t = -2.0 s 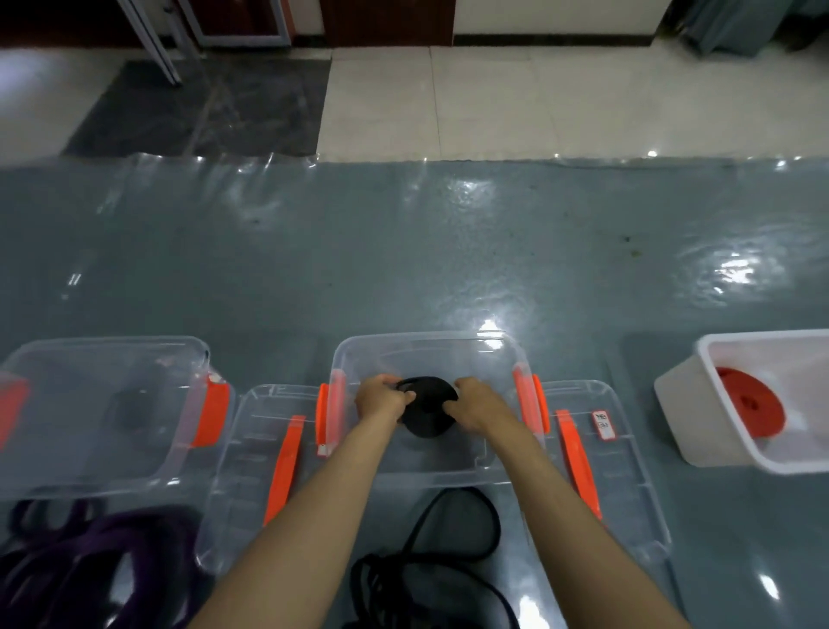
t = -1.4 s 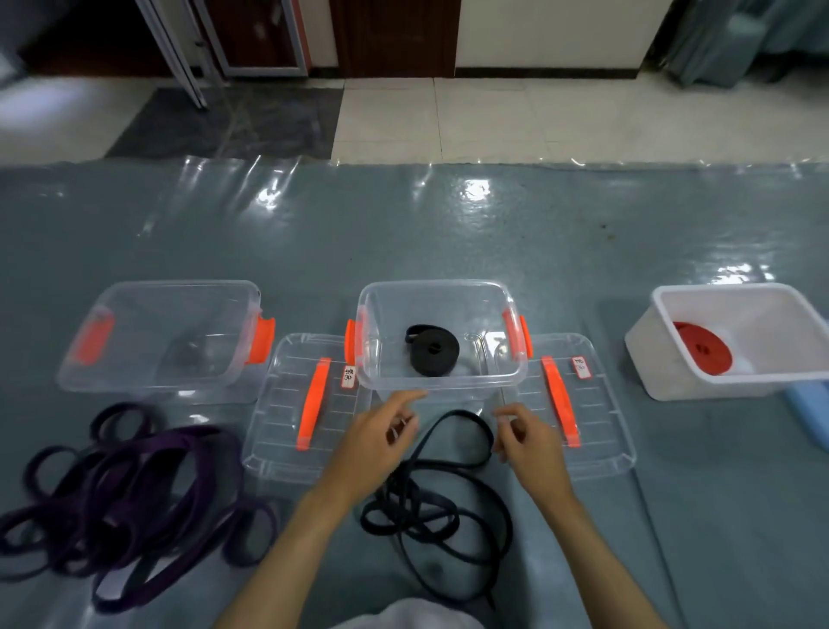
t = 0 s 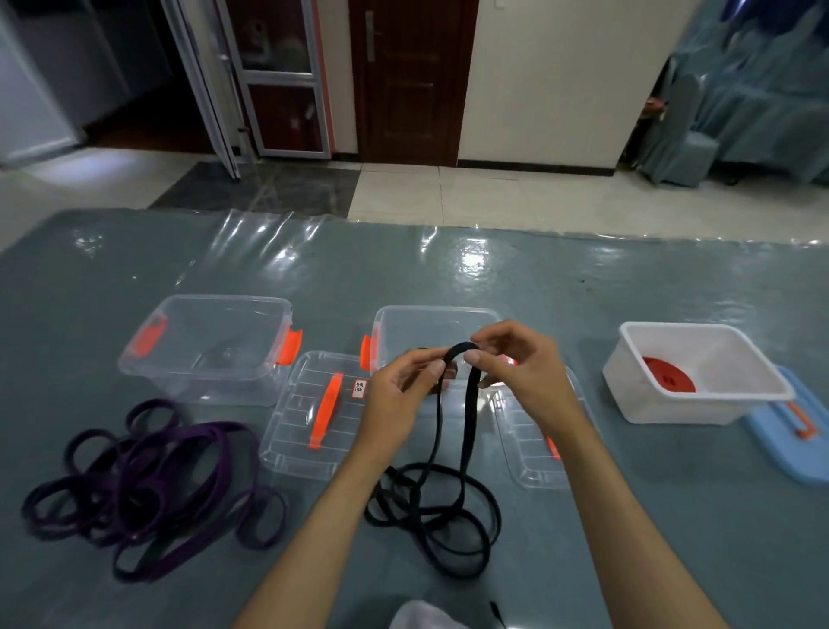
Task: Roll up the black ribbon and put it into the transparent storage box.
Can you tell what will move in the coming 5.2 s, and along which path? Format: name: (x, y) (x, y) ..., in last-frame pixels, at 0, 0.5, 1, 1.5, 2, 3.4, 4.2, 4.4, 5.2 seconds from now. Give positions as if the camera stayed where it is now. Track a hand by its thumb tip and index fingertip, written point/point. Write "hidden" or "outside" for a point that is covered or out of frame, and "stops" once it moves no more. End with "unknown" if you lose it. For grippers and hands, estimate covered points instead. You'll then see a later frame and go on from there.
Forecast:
black ribbon: (438, 493) (437, 481) (432, 460) (432, 441) (424, 436) (430, 423) (434, 407) (452, 299) (466, 291)
left hand: (438, 364)/(446, 350) (444, 319)/(452, 325) (458, 333)/(449, 313) (458, 320)/(451, 304) (449, 317)/(443, 298) (461, 289)/(461, 275) (469, 294)/(473, 263) (459, 276)/(454, 264) (458, 279)/(459, 262)
right hand: (466, 353)/(473, 340) (484, 314)/(474, 319) (469, 313)/(466, 315) (475, 307)/(452, 313) (456, 302)/(455, 296) (472, 304)/(482, 288) (486, 286)/(495, 277) (475, 290)/(487, 293) (480, 280)/(491, 264)

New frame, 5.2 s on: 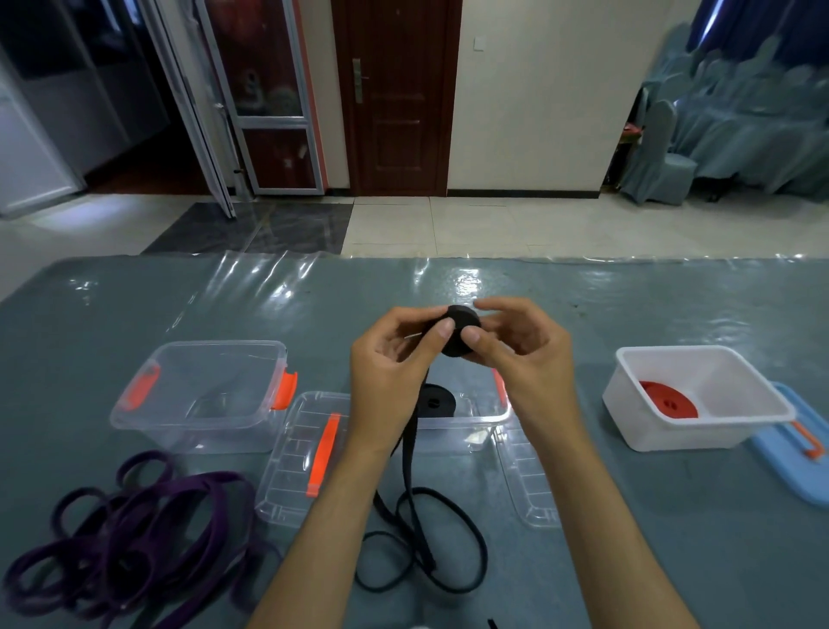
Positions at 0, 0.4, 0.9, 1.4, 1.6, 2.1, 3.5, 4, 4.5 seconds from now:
black ribbon: (457, 332) (464, 327) (451, 345) (445, 349) (456, 334) (460, 336) (452, 342) (462, 343) (468, 345)
left hand: (446, 327)/(446, 311) (448, 335)/(446, 310) (440, 333)/(436, 317) (431, 338)/(424, 319) (442, 346)/(439, 313) (445, 335)/(433, 311) (438, 327)/(433, 309) (444, 335)/(444, 311) (448, 341)/(443, 320)
right hand: (468, 328)/(478, 311) (478, 321)/(485, 316) (462, 339)/(476, 331) (452, 340)/(475, 340) (470, 325)/(479, 312) (470, 322)/(488, 314) (468, 327)/(484, 328) (478, 327)/(483, 314) (482, 328)/(490, 309)

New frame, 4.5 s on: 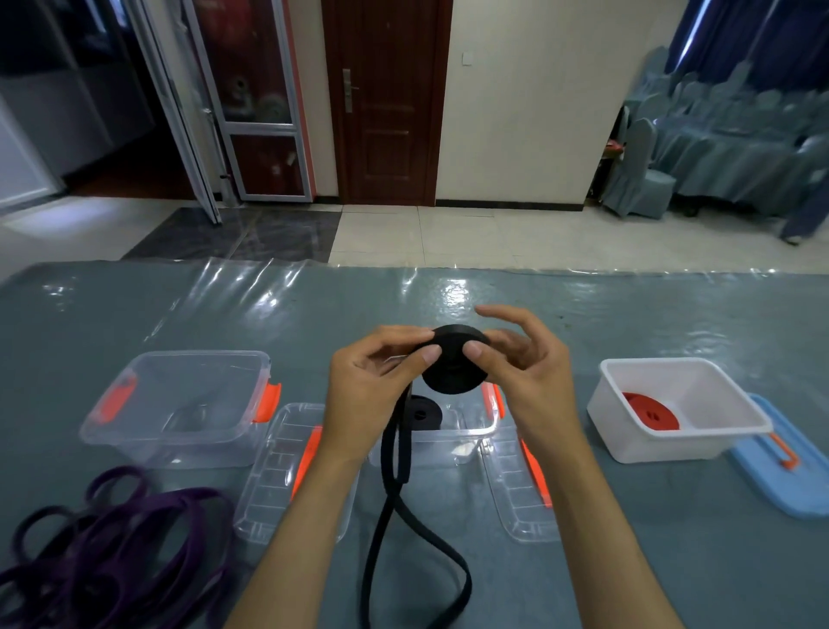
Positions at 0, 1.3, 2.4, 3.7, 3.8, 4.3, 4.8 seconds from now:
black ribbon: (455, 359) (446, 360) (451, 371) (456, 388) (460, 378) (443, 392) (446, 378)
left hand: (435, 355)/(430, 333) (427, 350)/(421, 327) (433, 354)/(424, 333) (436, 366)/(427, 345) (434, 373)/(430, 342) (434, 362)/(424, 341) (417, 375)/(414, 343)
right hand: (469, 342)/(478, 323) (467, 347)/(478, 340) (473, 356)/(488, 346) (467, 365)/(476, 333) (473, 360)/(477, 335) (459, 374)/(475, 360) (463, 371)/(472, 347)

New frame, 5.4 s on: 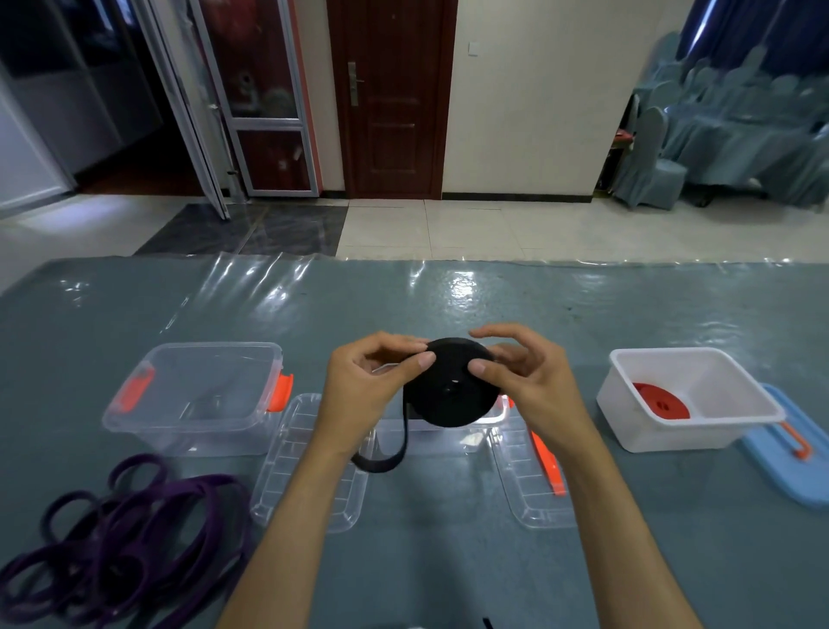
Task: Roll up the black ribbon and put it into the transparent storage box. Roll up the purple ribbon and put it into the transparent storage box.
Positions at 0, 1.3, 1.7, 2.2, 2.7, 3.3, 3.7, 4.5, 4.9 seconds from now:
black ribbon: (451, 383) (461, 402) (471, 394) (482, 391) (471, 371) (441, 368) (433, 401) stops
left hand: (431, 357)/(425, 342) (431, 377)/(428, 344) (415, 355)/(432, 349) (426, 376)/(431, 378) (436, 379)/(431, 361) (421, 366)/(415, 354) (416, 396)/(410, 386) (417, 390)/(419, 383) (367, 490)/(370, 473)
right hand: (470, 362)/(473, 336) (466, 372)/(493, 358) (478, 366)/(491, 347) (494, 367)/(507, 358) (483, 353)/(500, 350) (464, 357)/(462, 354) (451, 393)/(446, 392) (467, 402)/(460, 391) (461, 482)/(453, 465)

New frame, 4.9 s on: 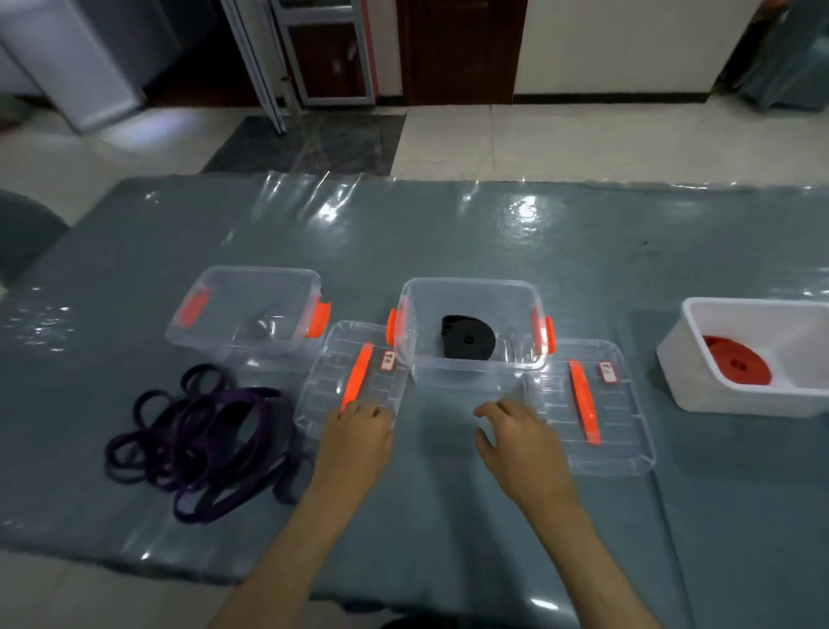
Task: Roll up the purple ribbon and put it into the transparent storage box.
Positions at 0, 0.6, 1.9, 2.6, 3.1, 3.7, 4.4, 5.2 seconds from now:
purple ribbon: (205, 441) (218, 433) (183, 427) (183, 409) (179, 389) (186, 395) (165, 394) (166, 415)
left hand: (389, 423)/(395, 407) (250, 462)/(259, 441) (166, 365)/(164, 349) (153, 300)/(149, 279) (82, 210)/(71, 206) outside outside (93, 313)/(96, 273)
right hand: (483, 427)/(477, 409) (322, 445)/(324, 428) (187, 356)/(162, 338) (129, 274)/(108, 251) (101, 287)/(144, 237) (134, 261)/(146, 271) (17, 240)/(33, 242) (53, 300)/(70, 265)

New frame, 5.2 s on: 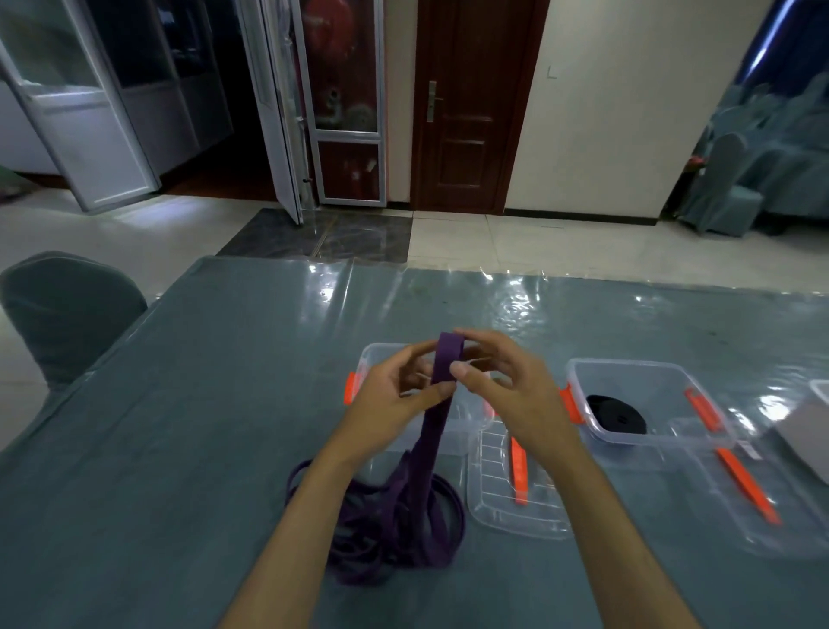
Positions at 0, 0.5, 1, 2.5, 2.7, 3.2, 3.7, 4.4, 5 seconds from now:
purple ribbon: (404, 499) (407, 487) (403, 476) (401, 463) (407, 462) (403, 455) (405, 481) (415, 492) (475, 448)
left hand: (451, 380)/(448, 341) (477, 386)/(474, 348) (448, 400)/(455, 383) (441, 338)/(432, 329) (444, 342)/(437, 331) (436, 324)/(436, 302) (445, 338)/(439, 324) (457, 353)/(453, 336) (511, 300)/(518, 272)
right hand: (454, 365)/(456, 333) (476, 341)/(487, 319) (464, 332)/(482, 328) (452, 338)/(444, 345) (456, 338)/(442, 342) (449, 324)/(448, 307) (466, 339)/(471, 330) (472, 354)/(490, 352) (533, 300)/(531, 280)

